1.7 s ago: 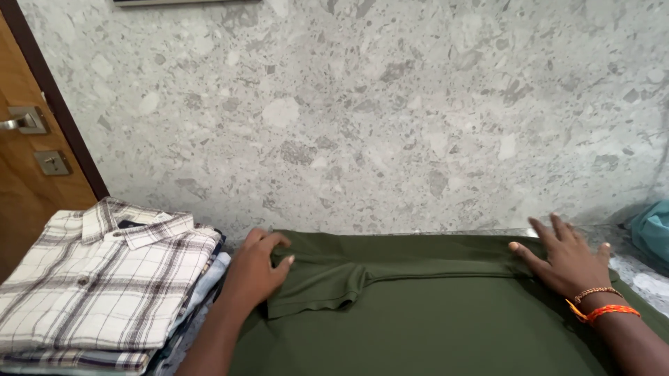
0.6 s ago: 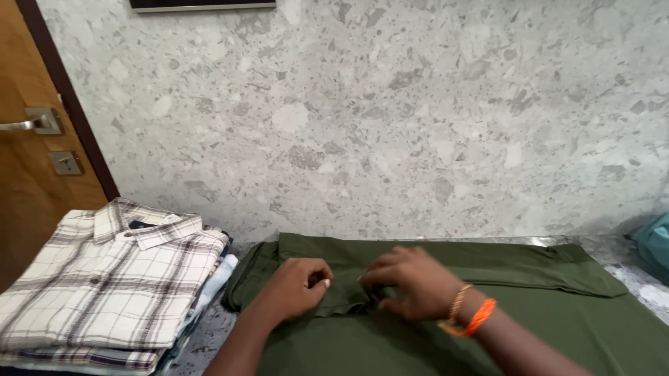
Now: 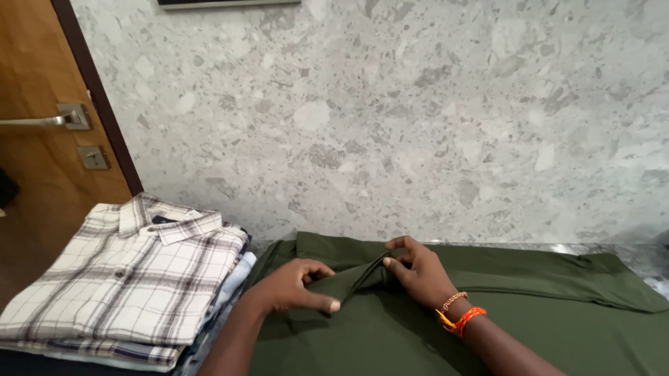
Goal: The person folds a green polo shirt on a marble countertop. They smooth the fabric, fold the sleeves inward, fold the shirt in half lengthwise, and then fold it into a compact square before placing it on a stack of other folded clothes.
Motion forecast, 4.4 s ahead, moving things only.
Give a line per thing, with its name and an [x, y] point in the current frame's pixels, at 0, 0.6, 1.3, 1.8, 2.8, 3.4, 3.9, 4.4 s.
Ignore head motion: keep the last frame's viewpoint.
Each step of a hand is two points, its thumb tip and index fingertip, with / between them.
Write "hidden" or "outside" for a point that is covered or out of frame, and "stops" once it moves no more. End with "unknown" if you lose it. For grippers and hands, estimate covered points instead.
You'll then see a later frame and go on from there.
green polo shirt: [455, 313] [446, 312] [446, 314] [446, 314] [449, 321] [449, 328] [455, 340] [455, 336]
left hand: [333, 306]/[335, 282] [300, 301]/[326, 271] [309, 244]/[303, 233] [306, 248]/[301, 228] [342, 282]/[323, 244] [332, 288]/[314, 249] outside outside
right hand: [386, 261]/[388, 249] [385, 256]/[392, 253] [381, 255]/[383, 240] [385, 266]/[384, 235] [482, 325]/[488, 280] [536, 346]/[531, 293] outside/[563, 367] outside

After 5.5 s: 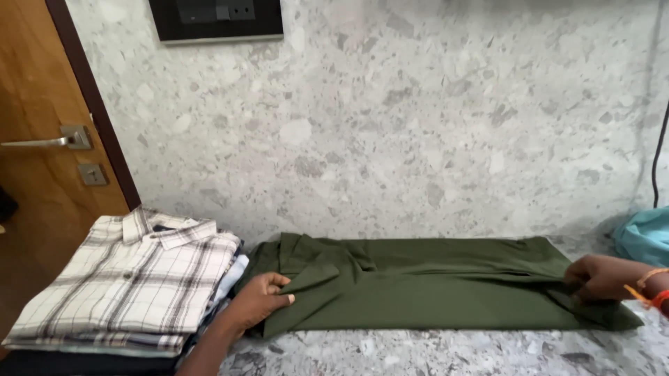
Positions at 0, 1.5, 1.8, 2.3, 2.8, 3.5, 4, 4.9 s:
left hand: [295, 297]/[288, 290] [285, 275]/[286, 256] [297, 300]/[287, 277] [316, 279]/[303, 249] [301, 283]/[301, 272] [277, 268]/[276, 254] [301, 276]/[280, 253] [300, 279]/[300, 266]
right hand: [576, 303]/[574, 291] [333, 264]/[329, 259] [336, 242]/[331, 235] [328, 234]/[329, 235] [350, 280]/[320, 258] [313, 327]/[305, 296] [346, 278]/[358, 264] [360, 280]/[348, 253]

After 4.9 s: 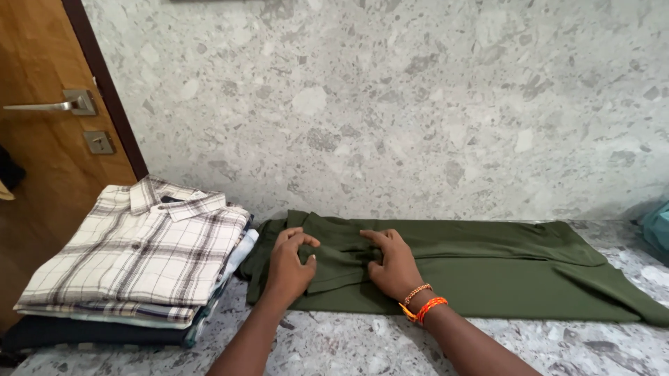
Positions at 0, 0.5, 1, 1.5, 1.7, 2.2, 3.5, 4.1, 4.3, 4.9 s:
green polo shirt: [437, 267] [439, 268] [441, 271] [443, 272] [443, 275] [439, 274] [451, 265] [447, 266] [444, 263] [419, 260]
left hand: [312, 259]/[312, 245] [310, 260]/[312, 245] [354, 276]/[334, 248] [361, 282]/[352, 257] [360, 289]/[352, 258] [365, 295]/[353, 259] [390, 296]/[373, 254] [397, 298]/[373, 258] [395, 295]/[373, 254] [400, 296]/[378, 252]
right hand: [375, 262]/[363, 233] [376, 260]/[367, 245] [377, 267]/[388, 234] [376, 265]/[371, 257] [381, 264]/[382, 259] [409, 265]/[424, 235] [568, 254]/[604, 243] [577, 245]/[634, 254] [574, 245]/[608, 256] [498, 219]/[502, 210]

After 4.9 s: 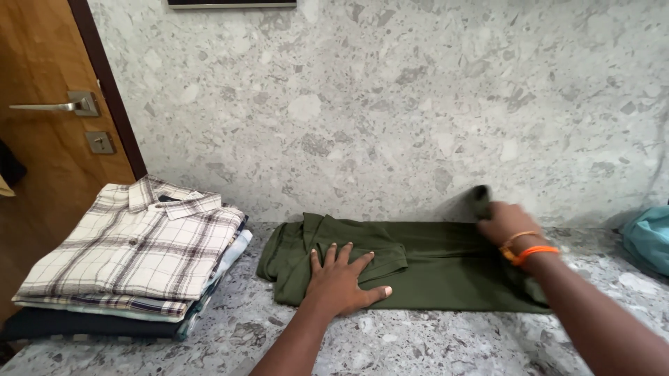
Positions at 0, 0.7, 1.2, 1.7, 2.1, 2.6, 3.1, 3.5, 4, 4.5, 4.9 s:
left hand: [388, 294]/[369, 253] [391, 295]/[370, 254] [391, 294]/[370, 253] [393, 297]/[372, 256] [392, 297]/[371, 255] [392, 300]/[372, 258] [393, 293]/[371, 253] [393, 295]/[371, 255] [396, 292]/[375, 252] [399, 292]/[378, 251] [407, 292]/[382, 250]
right hand: [484, 225]/[489, 217] [448, 244]/[469, 233] [450, 238]/[453, 227] [429, 259]/[436, 236] [436, 238]/[448, 223] [449, 252]/[455, 225] [452, 247]/[462, 230] [472, 255]/[481, 234] [493, 257]/[519, 237] [508, 269]/[540, 278] [508, 256]/[531, 249]

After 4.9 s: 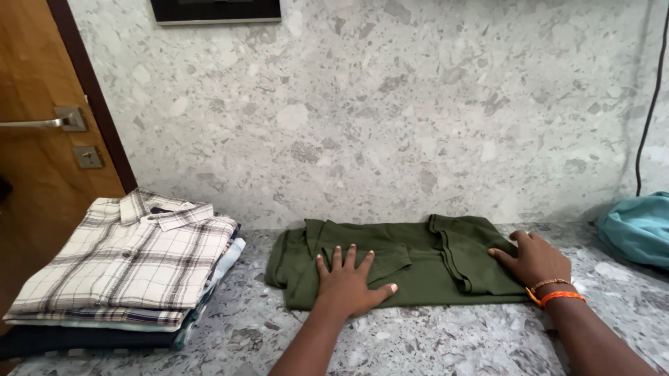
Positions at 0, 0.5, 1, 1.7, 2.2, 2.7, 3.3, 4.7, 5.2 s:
green polo shirt: [403, 263] [404, 264] [405, 265] [407, 264] [405, 265] [404, 263] [405, 262] [399, 265] [375, 262]
left hand: [394, 290]/[369, 251] [390, 291]/[368, 254] [393, 291]/[370, 253] [394, 291]/[370, 254] [395, 290]/[371, 253] [394, 290]/[372, 253] [397, 286]/[372, 252] [395, 288]/[372, 258] [333, 226]/[340, 224]
right hand: [489, 252]/[511, 245] [454, 278]/[459, 264] [459, 270]/[455, 262] [424, 247]/[446, 245] [420, 243]/[434, 244] [441, 278]/[435, 262] [435, 264]/[440, 239] [493, 238]/[486, 246] [430, 204]/[421, 206]

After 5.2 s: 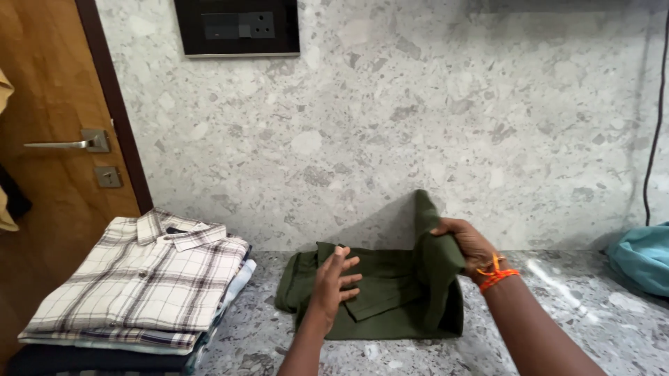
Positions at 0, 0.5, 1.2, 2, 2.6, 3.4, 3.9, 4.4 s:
green polo shirt: [382, 287] [356, 290] [358, 287] [357, 286] [360, 287] [364, 296] [376, 305] [377, 307]
left hand: [339, 250]/[346, 248] [313, 243]/[344, 258] [327, 269]/[335, 252] [325, 276]/[317, 255] [336, 287]/[312, 263] [340, 276]/[320, 279] [328, 294]/[315, 261] [330, 275]/[321, 267]
right hand: [436, 229]/[427, 231] [344, 258]/[332, 239] [339, 337]/[347, 249] [381, 324]/[358, 274] [387, 317]/[368, 304] [382, 303]/[377, 288] [361, 303]/[379, 309] [399, 293]/[419, 270]

